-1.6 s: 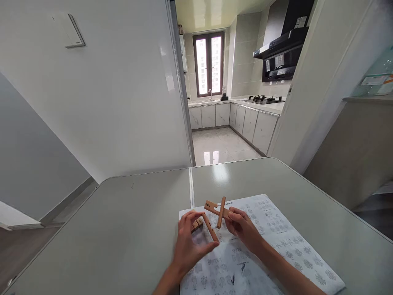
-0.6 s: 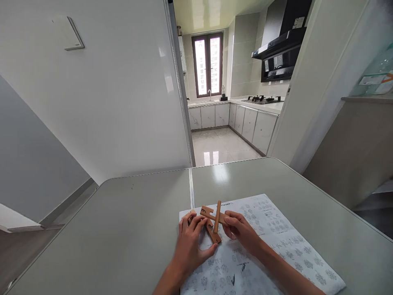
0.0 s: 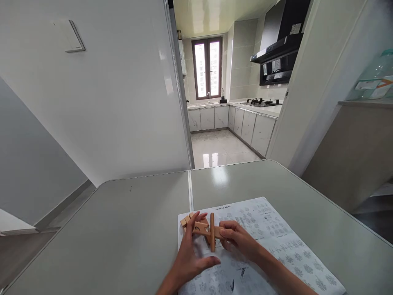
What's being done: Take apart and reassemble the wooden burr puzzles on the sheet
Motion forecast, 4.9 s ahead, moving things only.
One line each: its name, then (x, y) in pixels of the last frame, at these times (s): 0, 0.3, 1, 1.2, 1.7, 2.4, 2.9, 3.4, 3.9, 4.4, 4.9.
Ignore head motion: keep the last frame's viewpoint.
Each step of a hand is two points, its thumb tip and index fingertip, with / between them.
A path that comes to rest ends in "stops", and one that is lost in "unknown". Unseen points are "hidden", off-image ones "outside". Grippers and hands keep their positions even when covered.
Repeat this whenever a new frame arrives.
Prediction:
dark wooden notched plank: (207, 230) (205, 240) (206, 237) (208, 234) (209, 235) (211, 236) (209, 235) (204, 227) (204, 230) (209, 240) (209, 229)
dark wooden notched plank: (212, 232) (211, 242) (214, 238) (216, 235) (223, 238) (227, 236) (225, 238) (227, 229) (218, 228) (216, 229) (218, 239)
left hand: (219, 262)/(200, 214) (220, 275)/(206, 221) (209, 250)/(208, 221) (201, 231)/(208, 223) (203, 231)/(209, 230) (205, 233)/(210, 232) (202, 231)/(208, 232) (193, 224)/(198, 225) (193, 223)/(197, 226) (202, 229)/(203, 234) (201, 227)/(202, 217)
right hand: (219, 231)/(226, 241) (217, 239)/(223, 250) (222, 232)/(209, 229) (222, 230)/(210, 227) (223, 233)/(218, 229) (224, 226)/(217, 229) (224, 229)/(218, 232) (225, 221)/(217, 224) (219, 222)/(216, 209) (217, 223)/(213, 220) (213, 229)/(218, 240)

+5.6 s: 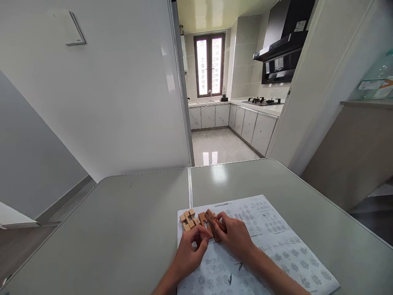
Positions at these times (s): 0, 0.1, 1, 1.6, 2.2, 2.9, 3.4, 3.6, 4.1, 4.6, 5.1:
left hand: (209, 237)/(211, 240) (212, 243)/(214, 246) (212, 255)/(219, 256) (212, 255)/(219, 257) (211, 255)/(218, 257) (211, 254)/(218, 257) (211, 254)/(219, 257) (211, 254)/(219, 257) (198, 229)/(200, 220) (196, 224)/(189, 209) (198, 223)/(189, 209)
right hand: (213, 221)/(217, 225) (213, 222)/(217, 224) (225, 212)/(226, 217) (224, 214)/(225, 218) (224, 214)/(224, 218) (224, 214)/(224, 218) (224, 215)/(224, 219) (224, 214)/(223, 218) (223, 214)/(223, 219) (215, 224)/(216, 221) (215, 246)/(211, 222)

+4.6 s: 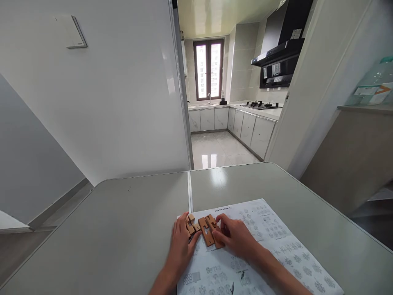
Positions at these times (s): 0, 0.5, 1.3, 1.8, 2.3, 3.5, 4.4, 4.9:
dark wooden slotted plank: (206, 232) (206, 232) (196, 224) stops
dark wooden notched plank: (213, 226) (214, 228) (206, 219) stops
light wooden notched block: (187, 232) (188, 231) (204, 247) (209, 253) (210, 243) (202, 229) stops
light wooden notched block: (190, 228) (192, 227) (210, 244) (215, 251) (217, 241) (219, 229) (216, 229) (213, 219)
light wooden notched block: (195, 223) (196, 222) (216, 240) (221, 247) (223, 238) (224, 234) (223, 219) (223, 212)
left hand: (196, 230)/(190, 214) (199, 229)/(190, 214) (217, 252)/(213, 228) (222, 270)/(219, 234) (217, 253)/(209, 224) (199, 223)/(208, 230) (199, 224)/(206, 226) (197, 223)/(205, 223)
right hand: (217, 230)/(217, 226) (216, 254)/(212, 228) (213, 233)/(208, 233) (210, 239)/(208, 237) (212, 231)/(211, 235) (222, 214)/(227, 226) (218, 220)/(217, 226) (221, 224)/(216, 218)

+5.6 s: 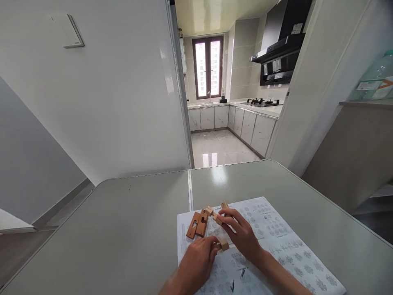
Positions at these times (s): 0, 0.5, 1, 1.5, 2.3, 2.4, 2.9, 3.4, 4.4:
light wooden notched block: (215, 216) (213, 220) (213, 221) (215, 235) (221, 227) (219, 223) (213, 233) (209, 236) (211, 222)
light wooden notched block: (225, 208) (222, 209) (215, 222) (207, 238) (205, 234) (206, 233) (206, 241) (206, 238) (206, 232)
left hand: (215, 249)/(220, 244) (217, 247)/(214, 249) (198, 224)/(200, 236) (214, 239)/(215, 234) (202, 226)/(208, 238) (203, 226)/(210, 235) (207, 229)/(209, 233) (199, 226)/(213, 252) (206, 230)/(209, 222)
right hand: (224, 221)/(217, 219) (222, 225)/(214, 222) (218, 227)/(218, 223) (225, 233)/(218, 233) (226, 219)/(220, 223) (226, 218)/(220, 223) (220, 229)/(212, 232) (215, 238)/(210, 230) (220, 220)/(214, 221)

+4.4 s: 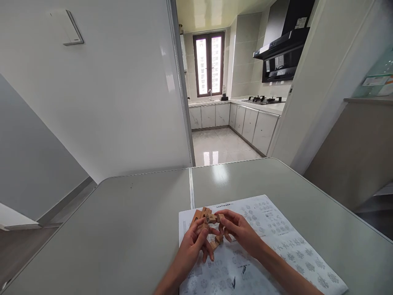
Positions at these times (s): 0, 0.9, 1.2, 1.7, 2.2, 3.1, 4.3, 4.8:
light wooden notched block: (214, 244) (214, 244) (214, 244) (214, 244) (214, 244) (214, 239) (215, 219) (212, 223)
light wooden notched block: (212, 219) (210, 226) (211, 223) (210, 229) (209, 229) (199, 216) (199, 216) (201, 220)
left hand: (207, 227)/(210, 220) (215, 235)/(208, 213) (218, 241)/(210, 216) (219, 246)/(212, 222) (219, 247)/(212, 221) (208, 227)/(198, 211) (210, 229)/(197, 213) (212, 234)/(200, 213)
right hand: (221, 217)/(215, 218) (216, 227)/(219, 229) (216, 227)/(220, 230) (217, 226)/(222, 234) (215, 225)/(222, 234) (215, 243)/(219, 241) (220, 221)/(215, 215) (218, 227)/(215, 222)

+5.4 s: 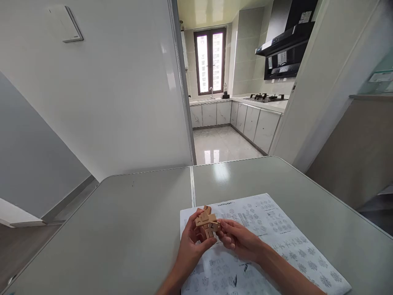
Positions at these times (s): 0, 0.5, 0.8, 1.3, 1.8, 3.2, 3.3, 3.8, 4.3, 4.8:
dark wooden slotted plank: (197, 218) (197, 218) (197, 218) (197, 218) (197, 218) (197, 218) (197, 218) (197, 218) (197, 218) (203, 225)
dark wooden notched plank: (207, 210) (207, 210) (207, 210) (207, 210) (207, 210) (207, 210) (207, 210) (204, 221) (204, 221) (207, 224)
light wooden notched block: (214, 225) (213, 227) (212, 228) (214, 231) (214, 231) (234, 201) (233, 201) (235, 202) stops
light wooden notched block: (206, 220) (208, 222) (209, 222) (212, 226) (212, 228) (234, 197) (233, 198) (236, 199) (240, 202) (238, 202)
light wooden notched block: (208, 229) (211, 233) (212, 232) (214, 233) (214, 234) (234, 199) (233, 199) (235, 201) stops
left hand: (216, 237)/(205, 212) (218, 243)/(209, 214) (221, 243)/(210, 215) (222, 247)/(212, 218) (220, 249)/(211, 220) (206, 230)/(202, 221) (206, 230)/(202, 221) (206, 232)/(203, 223) (206, 233)/(204, 223) (207, 239)/(205, 220)
right hand: (221, 221)/(217, 229) (218, 226)/(213, 233) (215, 229)/(209, 237) (217, 228)/(209, 238) (217, 227)/(224, 240) (234, 200)/(235, 205) (234, 200)/(235, 205) (234, 200)/(234, 206) (237, 198)/(234, 206) (217, 222)/(218, 217)

